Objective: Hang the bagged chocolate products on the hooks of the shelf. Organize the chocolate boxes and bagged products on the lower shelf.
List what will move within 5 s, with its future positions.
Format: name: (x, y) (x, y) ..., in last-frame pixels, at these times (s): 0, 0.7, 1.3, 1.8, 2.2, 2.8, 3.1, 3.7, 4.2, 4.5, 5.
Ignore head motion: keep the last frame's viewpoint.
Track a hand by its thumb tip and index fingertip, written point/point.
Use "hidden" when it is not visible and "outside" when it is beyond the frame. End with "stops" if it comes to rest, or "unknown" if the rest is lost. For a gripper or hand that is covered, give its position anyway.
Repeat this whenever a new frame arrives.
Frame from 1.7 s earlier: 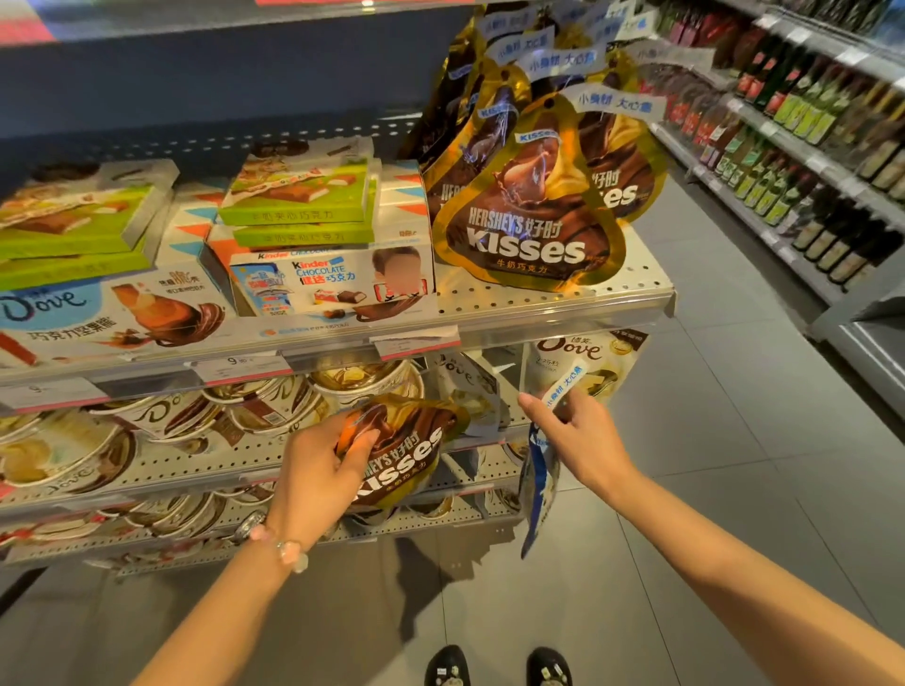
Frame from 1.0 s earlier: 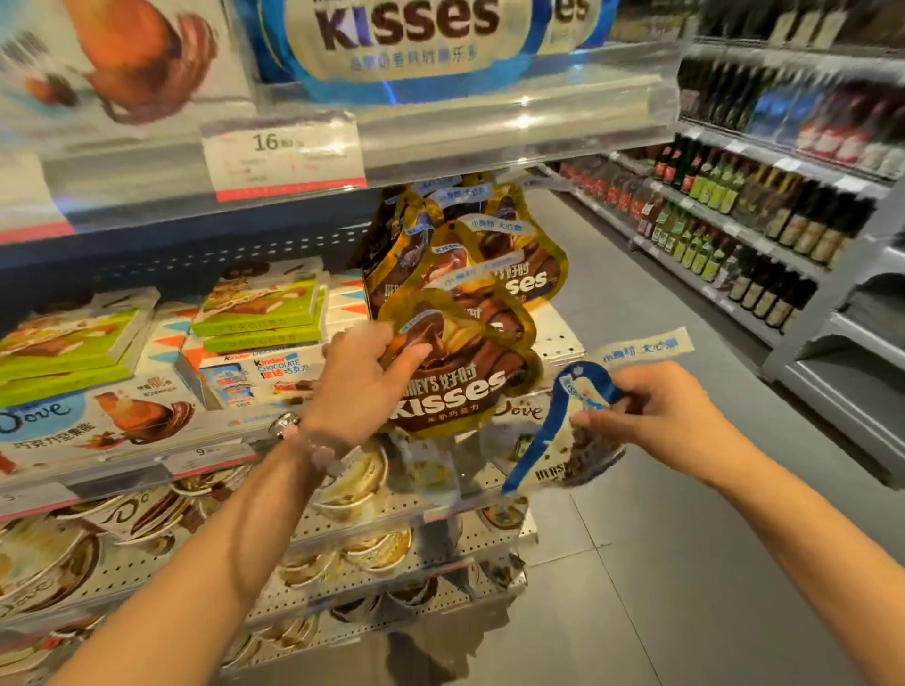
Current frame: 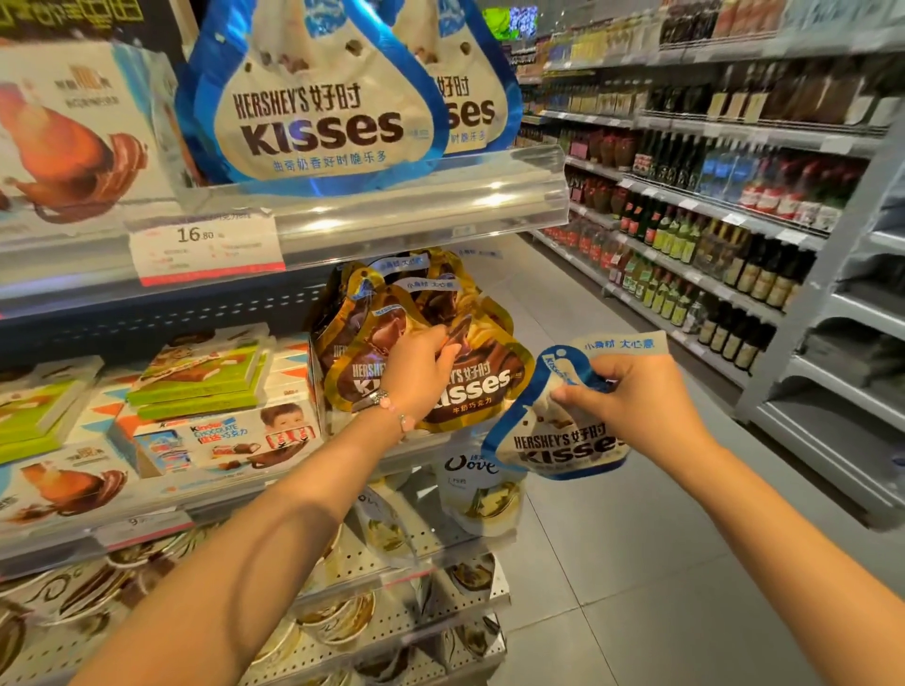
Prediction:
blue and white Hershey's Kisses bag: (559, 421) (534, 361) (496, 139) (470, 17) (448, 80) (444, 85) (445, 89) (445, 89) (445, 89) (445, 89) hidden
stack of green and white Bainuo chocolate boxes: (35, 410) (35, 410) (35, 410) (35, 410) (35, 410) (35, 410) (35, 410) (48, 409) (57, 413) (55, 408) (15, 407)
stack of green and white Bainuo chocolate boxes: (202, 372) (202, 372) (202, 372) (202, 372) (202, 372) (202, 372) (202, 372) (189, 379) (212, 375) (206, 367) (185, 361)
left hand: (454, 339)/(441, 358) (391, 295)/(373, 260) (320, 259)/(321, 195) (333, 266)/(332, 186) (325, 261)/(328, 189) (332, 259)/(327, 182) (294, 318)/(268, 250) (9, 395)/outside (41, 405)/(17, 406) (37, 394)/(8, 387) outside
right hand: (553, 386)/(592, 403) (521, 313)/(566, 310) (467, 33)/(552, 50) outside outside/(472, 8) outside (401, 146)/(412, 98) (166, 363)/(245, 327) (151, 378)/(236, 349) (143, 375)/(222, 340) (182, 340)/(202, 347)

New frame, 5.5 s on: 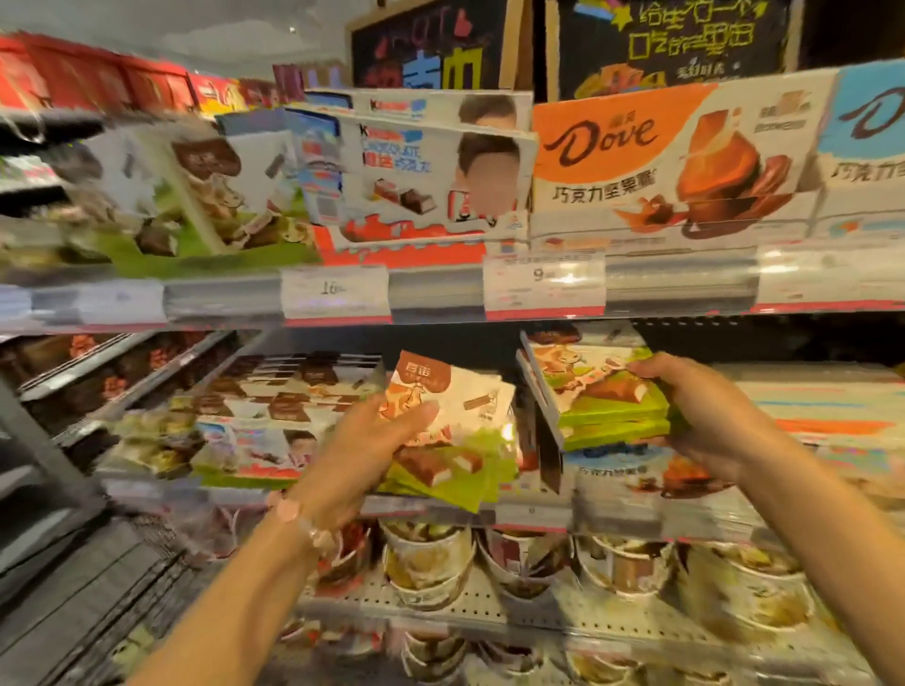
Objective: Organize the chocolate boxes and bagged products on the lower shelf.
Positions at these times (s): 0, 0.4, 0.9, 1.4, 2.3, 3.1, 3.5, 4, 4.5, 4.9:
stack of green and white Bainuo chocolate boxes: (445, 431) (273, 469) (267, 451) (269, 455) (250, 454) (265, 457) (270, 459) (266, 461) (252, 447) (258, 438)
stack of green and white Bainuo chocolate boxes: (594, 389) (416, 381) (344, 359) (335, 357) (290, 375) (283, 385) (272, 382) (289, 399) stops
Kinder chocolate box: (262, 450) hidden hidden hidden hidden hidden hidden hidden (356, 385) (363, 366)
left hand: (437, 407)/(441, 400) (296, 466)/(294, 442) (276, 460)/(286, 440) (264, 465)/(287, 441) (270, 468)/(274, 442) (274, 464)/(282, 444) (274, 466)/(288, 442) (269, 468)/(284, 446) (267, 455)/(281, 417) (259, 444)/(273, 413)
right hand: (628, 367)/(618, 374) (448, 370)/(458, 358) (384, 355)/(386, 347) (374, 344)/(385, 322) (346, 381)/(342, 350) (350, 391)/(320, 366) (309, 388)/(324, 396) (319, 390)/(323, 394) (391, 352)/(379, 354) (428, 332)/(407, 327)

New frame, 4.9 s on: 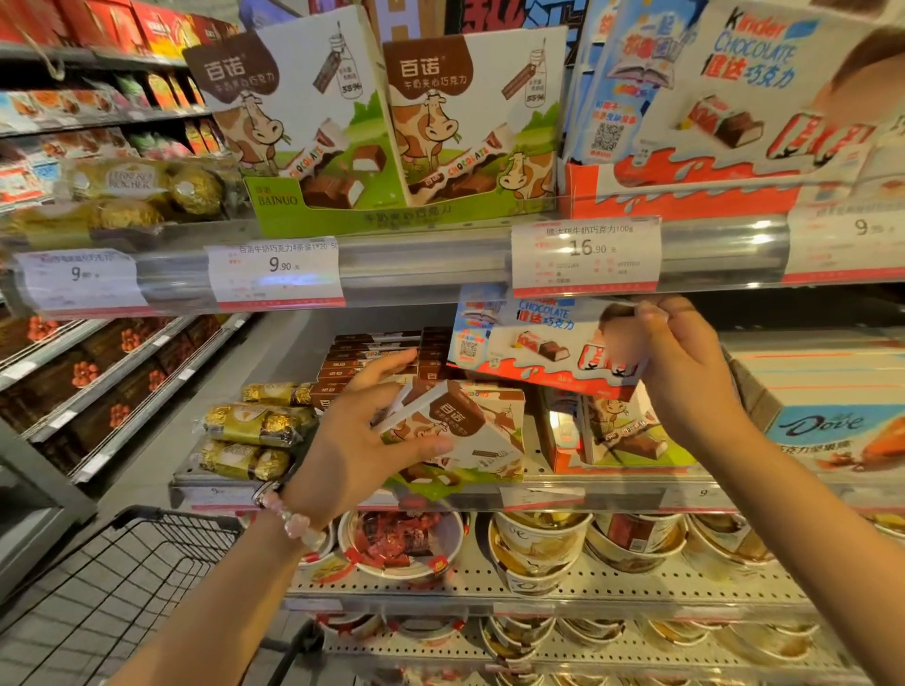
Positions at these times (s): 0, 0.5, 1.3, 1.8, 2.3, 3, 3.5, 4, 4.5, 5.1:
stack of green and white Bainuo chocolate boxes: (452, 436) (455, 453) (415, 506) (534, 392) (467, 376) (357, 369) (362, 384) (355, 387) (363, 399) (363, 399)
Kinder chocolate box: (549, 344) (516, 407) (368, 433) (391, 509) (390, 483) (391, 497) (394, 491) (395, 486) (396, 482) (377, 483)
Kinder chocolate box: hidden hidden hidden (423, 451) (423, 451) (423, 451) (423, 451) (423, 451) (423, 451) (406, 442)
left hand: (450, 443)/(447, 404) (447, 459)/(454, 421) (423, 509)/(423, 473) (364, 494)/(341, 403) (389, 473)/(386, 444) (389, 476)/(384, 442) (385, 473)/(384, 441) (389, 468)/(384, 438) (388, 467)/(382, 440) (364, 478)/(363, 446)
right hand: (639, 301)/(623, 296) (598, 350)/(575, 369) (437, 510)/(424, 462) (584, 406)/(559, 377) (512, 369)/(512, 328) (378, 372)/(377, 331) (369, 388)/(350, 351) (374, 383)/(348, 366) (421, 380)/(418, 383) (430, 435)/(432, 421)

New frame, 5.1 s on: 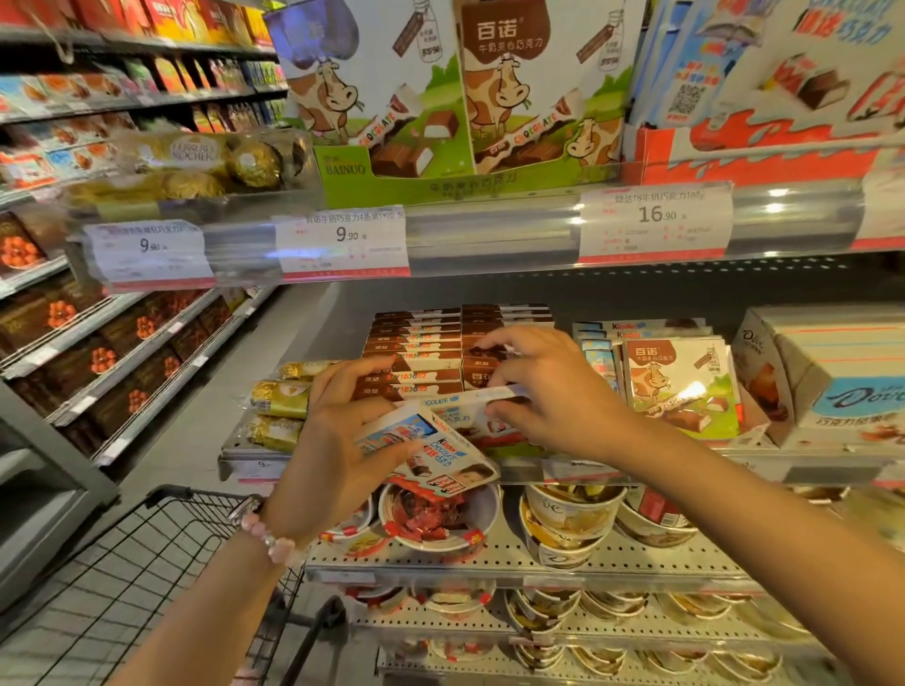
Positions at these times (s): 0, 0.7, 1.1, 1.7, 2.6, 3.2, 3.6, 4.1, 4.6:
Kinder chocolate box: (428, 453) (453, 467) (500, 481) (582, 484) (566, 501) (449, 489) (407, 504) (390, 538) (470, 502)
Kinder chocolate box: (467, 410) (493, 413) (505, 424) (636, 432) (616, 460) (496, 450) (452, 470) (433, 501) (511, 455)
green and white Bainuo chocolate boxes: (682, 386) (682, 386) (682, 386) (679, 382) (690, 384) (539, 392) (436, 384) (432, 408) (431, 410)
left hand: (416, 448)/(414, 417) (433, 458)/(436, 419) (473, 463)/(481, 434) (571, 450)/(567, 423) (556, 485)/(549, 456) (443, 466)/(434, 441) (408, 483)/(414, 458) (380, 521)/(393, 485) (459, 477)/(457, 445)
right hand: (481, 406)/(481, 394) (544, 391)/(536, 385) (558, 411)/(547, 400) (683, 359)/(676, 306) (692, 372)/(674, 346) (545, 383)/(528, 348) (443, 377)/(436, 325) (446, 410)/(422, 362) (504, 357)/(478, 329)

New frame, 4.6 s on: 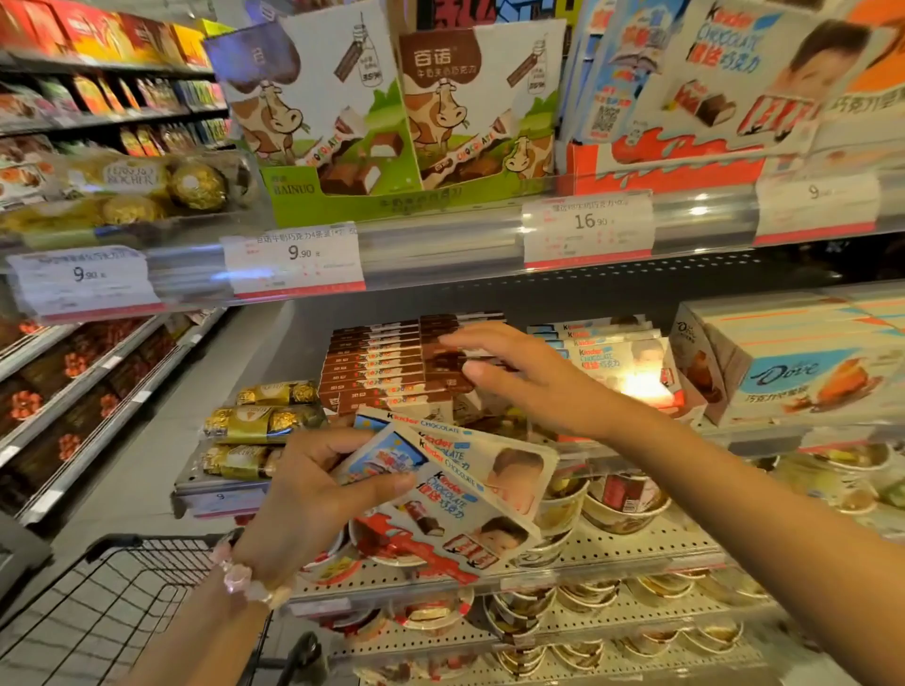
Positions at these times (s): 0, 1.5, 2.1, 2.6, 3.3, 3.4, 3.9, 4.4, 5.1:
Kinder chocolate box: (438, 506) (635, 432) (637, 437) (643, 430) (661, 355) (675, 329) (652, 301) (624, 321) (614, 353)
Kinder chocolate box: (474, 455) (637, 295) (595, 325) (585, 337) stops
left hand: (426, 483)/(422, 452) (634, 383)/(616, 375) (643, 397)/(628, 376) (638, 392)/(623, 372) (628, 328)/(601, 308) (656, 338)/(593, 302) (610, 390)/(578, 347) (599, 384)/(588, 373) (596, 384)/(589, 369)
right hand: (461, 363)/(435, 339) (700, 280)/(678, 268) (636, 317)/(606, 295) (618, 333)/(594, 323) (681, 351)/(653, 316) (708, 322)/(683, 283) (703, 302)/(684, 270) (661, 312)/(633, 284) (632, 349)/(605, 344)

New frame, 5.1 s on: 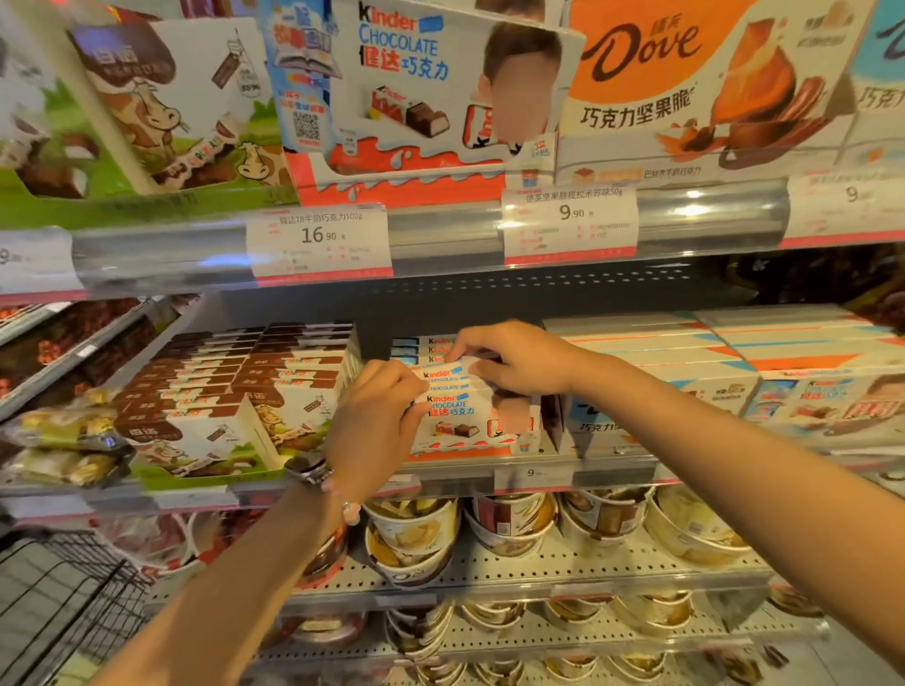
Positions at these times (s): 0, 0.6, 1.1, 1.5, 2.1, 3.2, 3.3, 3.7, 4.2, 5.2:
Kinder chocolate box: (834, 403) (834, 403) (834, 403) (828, 397) (847, 365) (483, 328) (469, 335) (417, 345) (444, 366) (453, 365)
left hand: (424, 403)/(422, 387) (430, 375)/(431, 354) (729, 377)/(712, 334) (727, 386)/(708, 340) (715, 383)/(698, 342) (440, 417)/(442, 382) (439, 415)/(444, 386) (418, 410)/(430, 402) (418, 405)/(430, 389) (424, 394)/(432, 377)
right hand: (470, 367)/(447, 361) (615, 339)/(583, 311) (868, 359)/(846, 345) (812, 390)/(798, 368) (836, 344)/(819, 332) (512, 324)/(499, 300) (493, 323)/(480, 301) (417, 332)/(409, 305) (450, 365)/(415, 341) (481, 361)/(451, 340)

